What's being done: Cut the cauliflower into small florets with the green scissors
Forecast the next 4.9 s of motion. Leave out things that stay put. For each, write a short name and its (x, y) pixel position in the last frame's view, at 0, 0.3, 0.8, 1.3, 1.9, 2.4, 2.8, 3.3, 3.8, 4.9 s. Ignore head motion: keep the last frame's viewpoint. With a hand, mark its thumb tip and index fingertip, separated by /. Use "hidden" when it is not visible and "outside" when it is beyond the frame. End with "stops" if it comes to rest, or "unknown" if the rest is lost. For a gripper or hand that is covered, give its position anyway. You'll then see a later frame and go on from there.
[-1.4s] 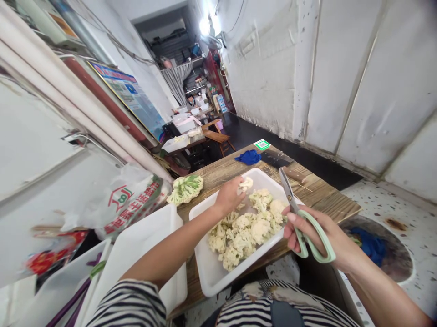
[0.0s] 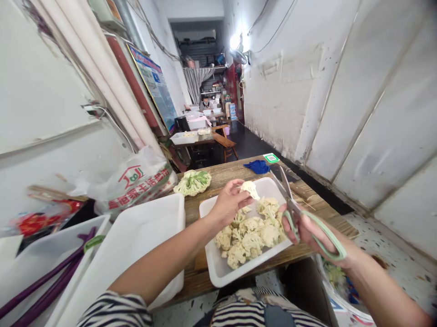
green-handled scissors: (295, 211) (297, 233) (385, 273) outside (418, 296) (413, 298) (326, 253) (294, 239) (288, 239) (268, 193)
cauliflower floret: (250, 189) (252, 188) (352, 211) (415, 247) (410, 250) (381, 219) (296, 195) (264, 194) (258, 196) (255, 191)
left hand: (251, 192)/(244, 185) (252, 191)/(245, 186) (356, 218)/(346, 205) (424, 257)/(414, 244) (416, 262)/(415, 252) (385, 224)/(380, 213) (297, 200)/(296, 190) (265, 200)/(268, 192) (257, 200)/(263, 193) (253, 192)/(255, 186)
right hand: (299, 215)/(282, 211) (284, 241)/(282, 229) (380, 265)/(356, 268) outside/(423, 308) (419, 284)/(395, 288) (404, 290)/(380, 286) (313, 256)/(308, 257) (280, 244)/(295, 258) (271, 244)/(285, 254) (256, 191)/(255, 189)

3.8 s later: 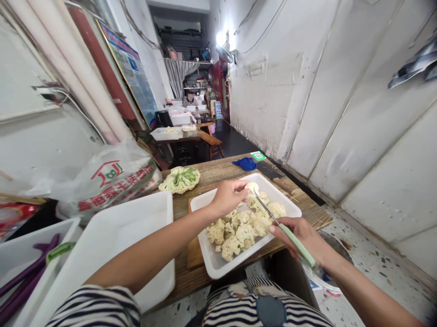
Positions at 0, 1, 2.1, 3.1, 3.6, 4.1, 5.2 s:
green-handled scissors: (280, 226) (259, 187) (287, 200) (253, 183) (251, 181) (289, 184) (289, 200)
left hand: (251, 193)/(257, 186) (246, 187)/(247, 180) (247, 178)/(249, 177) (243, 184)/(245, 182) (230, 191)/(235, 192) (251, 199)/(253, 199) (260, 178)/(250, 182)
right hand: (266, 231)/(278, 240) (249, 185)/(247, 184) (275, 207)/(277, 204) (244, 182)/(243, 182) (245, 179)/(245, 180) (283, 182)/(282, 192) (279, 202)/(277, 199)

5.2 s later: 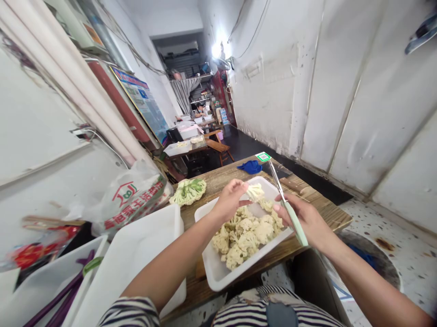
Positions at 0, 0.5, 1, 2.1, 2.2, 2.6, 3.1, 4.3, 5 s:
green-handled scissors: (285, 203) (265, 190) (291, 191) outside outside outside outside (271, 202) (276, 236)
cauliflower floret: (255, 192) (254, 193) (254, 185) (434, 222) outside outside (374, 210) (245, 195) (243, 187)
left hand: (251, 183)/(245, 188) (255, 187)/(250, 189) (261, 189)/(255, 177) (435, 233)/outside outside outside (388, 204)/(367, 202) (242, 201)/(244, 194) (236, 194)/(242, 187)
right hand: (273, 208)/(274, 203) (254, 199)/(256, 190) (283, 196)/(277, 195) outside/(429, 277) outside/(436, 281) outside/(436, 296) outside/(416, 282) (257, 204)/(260, 197) (267, 238)/(269, 250)

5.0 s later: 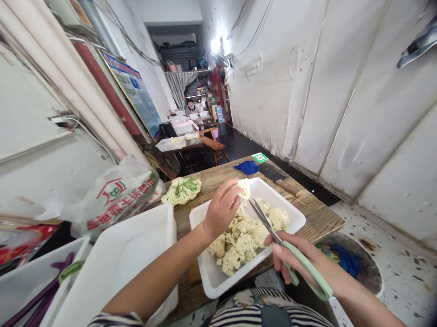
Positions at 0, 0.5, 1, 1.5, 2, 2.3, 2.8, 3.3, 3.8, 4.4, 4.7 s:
green-handled scissors: (279, 242) (281, 239) (279, 238) (292, 230) (308, 227) (311, 230) (289, 242) (287, 242) (286, 241) (286, 235) (292, 205)
cauliflower floret: (244, 190) (251, 189) (254, 191) (232, 190) hidden hidden hidden hidden hidden hidden hidden
cauliflower floret: hidden hidden hidden (259, 205) (259, 205) (260, 203) (260, 194) (255, 194) (258, 198) (256, 199) (254, 195)
left hand: (236, 196)/(243, 190) (243, 201)/(252, 195) (247, 202)/(255, 198) (232, 195)/(235, 189) (254, 208)/(252, 203) (254, 203)/(253, 200) (258, 189)/(249, 193) (254, 192)/(245, 195) (258, 199)/(250, 201) (255, 197)/(247, 200) (253, 195)/(247, 194)
right hand: (271, 244)/(270, 256) (269, 240)/(274, 256) (264, 239)/(273, 255) (287, 219)/(284, 237) (308, 221)/(300, 237) (312, 228)/(299, 237) (288, 247)/(294, 266) (283, 250)/(283, 259) (281, 251)/(284, 259) (276, 244)/(292, 258) (280, 209)/(286, 220)

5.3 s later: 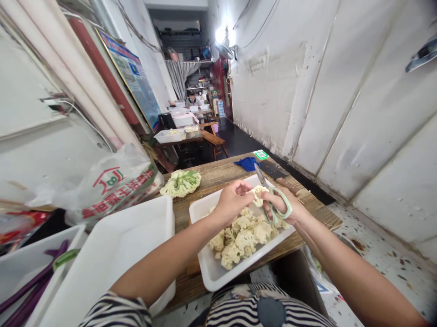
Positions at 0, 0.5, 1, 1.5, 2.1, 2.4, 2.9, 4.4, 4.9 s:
green-handled scissors: (269, 191) (265, 192) (267, 183) (292, 183) (307, 214) (291, 237) (287, 238) (284, 241) (283, 238)
cauliflower floret: (259, 194) (252, 195) (257, 186) hidden hidden hidden hidden hidden hidden
cauliflower floret: hidden hidden hidden hidden (254, 191) (251, 189) (253, 193) (254, 199) (252, 202)
left hand: (258, 196)/(252, 189) (256, 204)/(252, 190) (237, 197)/(239, 187) (248, 197)/(252, 194) (251, 191)/(254, 187) (251, 191)/(251, 180) (252, 199)/(254, 186) (248, 204)/(256, 193) (248, 207)/(256, 198)
right hand: (255, 193)/(266, 204) (251, 199)/(264, 205) (252, 193)/(266, 194) (282, 184)/(289, 195) (307, 220)/(293, 220) (288, 246)/(282, 248) (278, 252)/(285, 255) (278, 249)/(290, 262) (274, 236)/(278, 254)

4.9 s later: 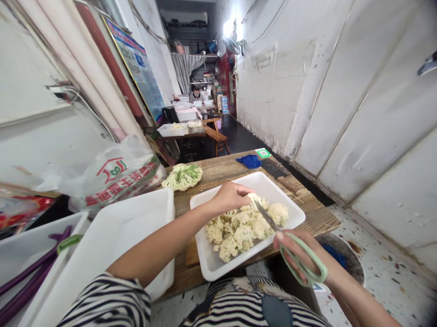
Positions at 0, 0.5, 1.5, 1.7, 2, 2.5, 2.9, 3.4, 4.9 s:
green-handled scissors: (281, 234) (297, 200) (268, 189) (268, 189) (267, 189) (280, 180) (306, 200) (299, 221) (284, 231)
cauliflower floret: (252, 198) (256, 189) (259, 191) (259, 191) (259, 190) hidden hidden hidden hidden
cauliflower floret: hidden hidden hidden hidden hidden hidden (264, 205) (261, 182) (263, 184)
left hand: (248, 203)/(256, 195) (254, 190)/(256, 184) (261, 194)/(262, 187) (258, 194)/(262, 188) (257, 193)/(260, 186) (255, 189)/(259, 188) (269, 203)/(265, 199) (266, 189)/(254, 183) (261, 188)/(261, 179)
right hand: (273, 231)/(276, 249) (278, 211)/(283, 204) (259, 196)/(267, 200) (259, 197)/(264, 199) (258, 194)/(265, 198) (267, 179)/(273, 188) (291, 200)/(295, 206) (296, 219)/(287, 224) (273, 237)/(277, 248)

